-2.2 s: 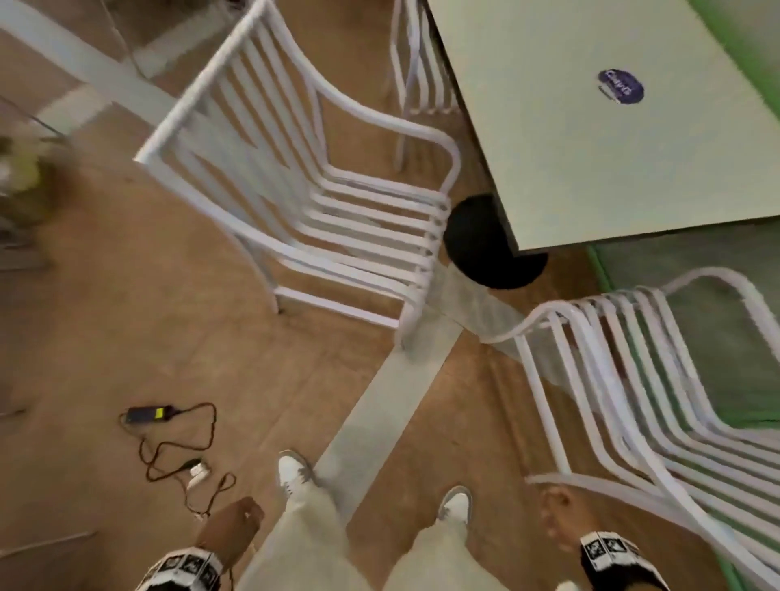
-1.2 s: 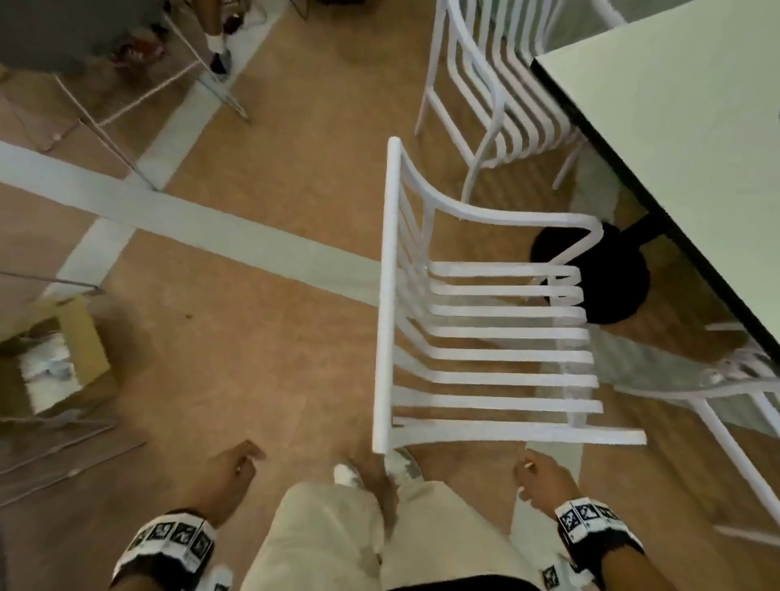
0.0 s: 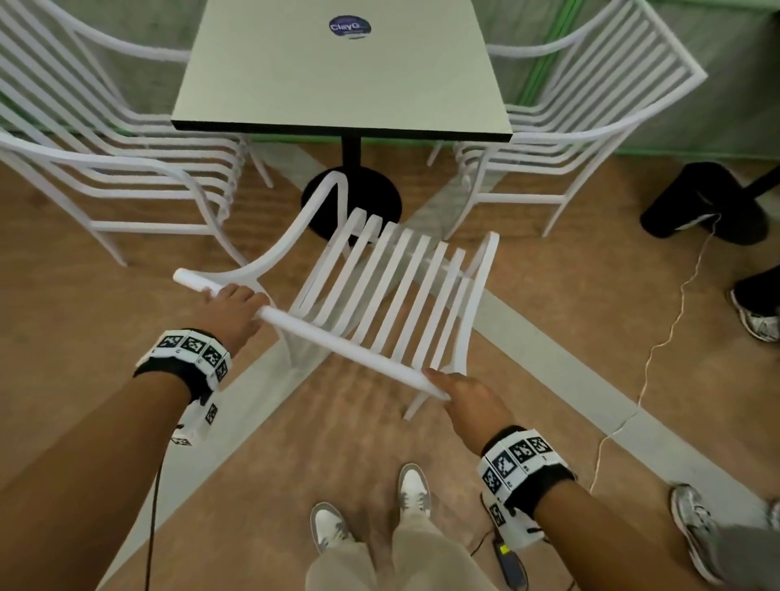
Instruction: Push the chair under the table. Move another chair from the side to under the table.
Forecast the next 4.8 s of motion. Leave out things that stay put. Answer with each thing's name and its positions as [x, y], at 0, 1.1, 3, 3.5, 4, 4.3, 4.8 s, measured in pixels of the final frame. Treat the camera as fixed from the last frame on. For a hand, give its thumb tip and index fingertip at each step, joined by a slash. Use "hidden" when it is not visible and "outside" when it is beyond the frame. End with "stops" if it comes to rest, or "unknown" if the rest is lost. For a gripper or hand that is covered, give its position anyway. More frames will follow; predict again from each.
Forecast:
white slatted armchair: [360, 305] [365, 306] [383, 307] stops
white slatted armchair: [116, 152] [116, 152] [116, 152] [116, 152] [116, 152] [116, 152] [98, 131]
left hand: [257, 323]/[263, 305] [297, 377]/[318, 349] outside unknown
right hand: [451, 401]/[426, 367] [529, 356]/[497, 334] [127, 415]/[121, 422] unknown

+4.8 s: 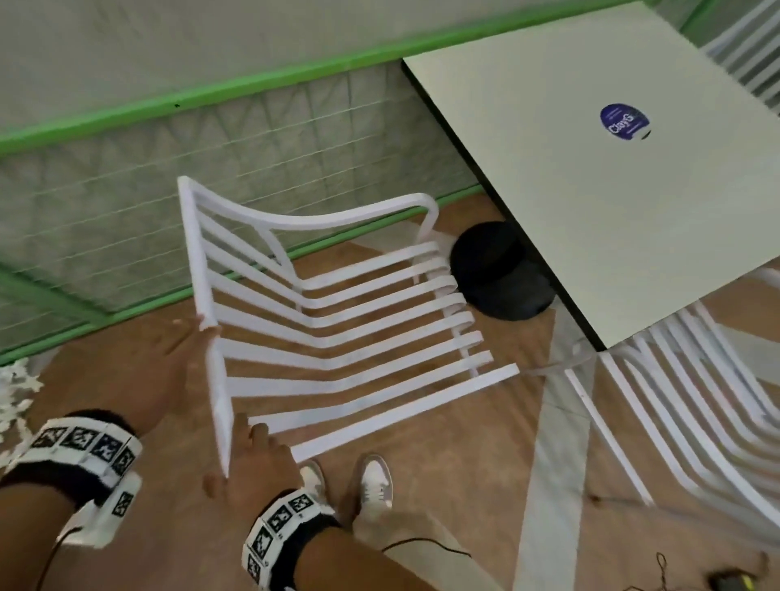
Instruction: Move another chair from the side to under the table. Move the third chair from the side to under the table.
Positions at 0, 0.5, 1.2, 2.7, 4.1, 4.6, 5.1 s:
white slatted armchair: [311, 329] [314, 324] [327, 288] [372, 241] [598, 321] stops
left hand: [185, 372]/[200, 345] [179, 352]/[220, 330] [209, 313]/[246, 302] [298, 254]/[322, 249] unknown
right hand: [208, 485]/[241, 416] [222, 472]/[240, 409] [291, 403]/[291, 359] [366, 347]/[362, 292] unknown

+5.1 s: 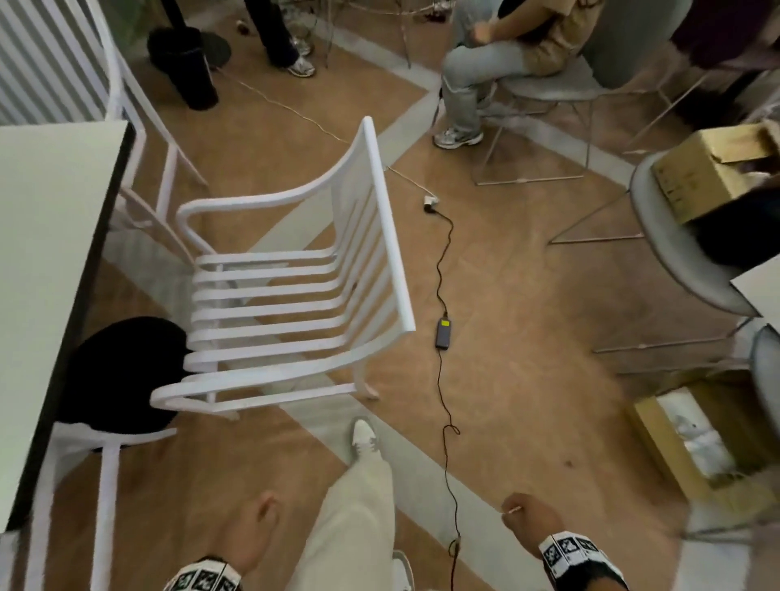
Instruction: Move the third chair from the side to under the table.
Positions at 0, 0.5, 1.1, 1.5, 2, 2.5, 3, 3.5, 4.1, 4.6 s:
white slatted armchair: [317, 292] [317, 292] [333, 291] [334, 293] [307, 290] [295, 282] [279, 281] [272, 278] [265, 277] [261, 274]

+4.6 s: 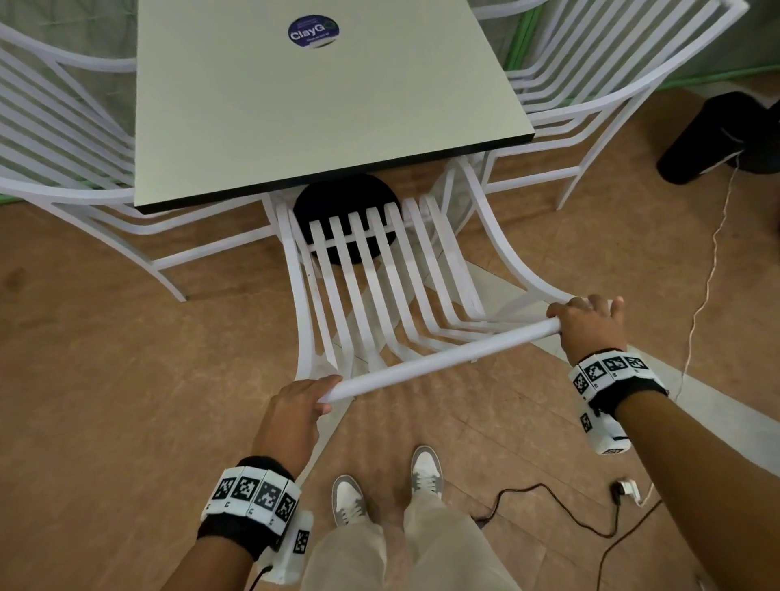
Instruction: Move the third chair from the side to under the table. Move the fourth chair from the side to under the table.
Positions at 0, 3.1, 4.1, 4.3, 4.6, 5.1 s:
white slatted armchair: [396, 311] [515, 197] stops
white slatted armchair: [591, 79] [591, 79] [602, 34] [577, 55] [569, 67] [561, 72]
left hand: [315, 409]/[341, 381] [662, 246]/[685, 237] outside outside [729, 5]/outside [719, 8]/outside
right hand: [577, 329]/[555, 325] outside outside outside outside outside

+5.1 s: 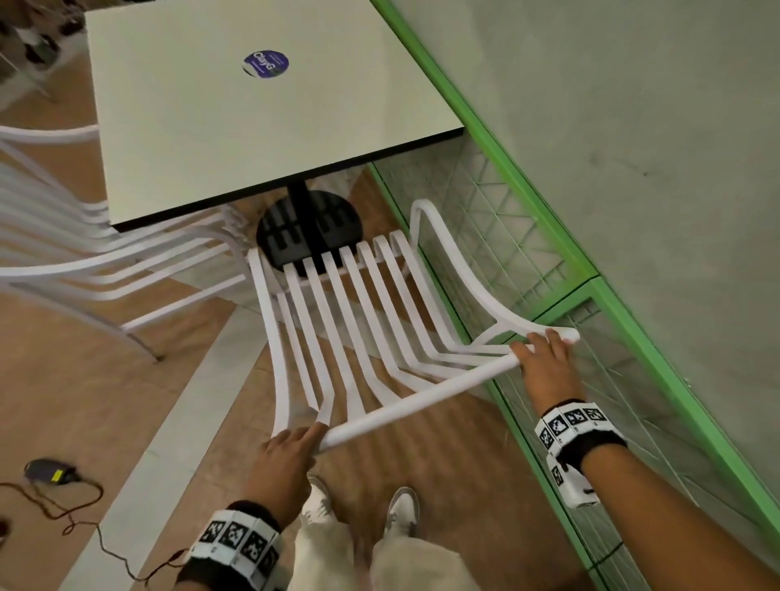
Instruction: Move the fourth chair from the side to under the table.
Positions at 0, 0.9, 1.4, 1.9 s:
white slatted armchair: [384, 347] [383, 307] [377, 291] [378, 283]
left hand: [313, 466]/[334, 436] [340, 401]/[351, 374] [309, 381]/[324, 353] [323, 368]/[335, 341]
right hand: [532, 374]/[519, 357] [536, 314]/[517, 293] [512, 298]/[497, 282] [517, 283]/[502, 267]

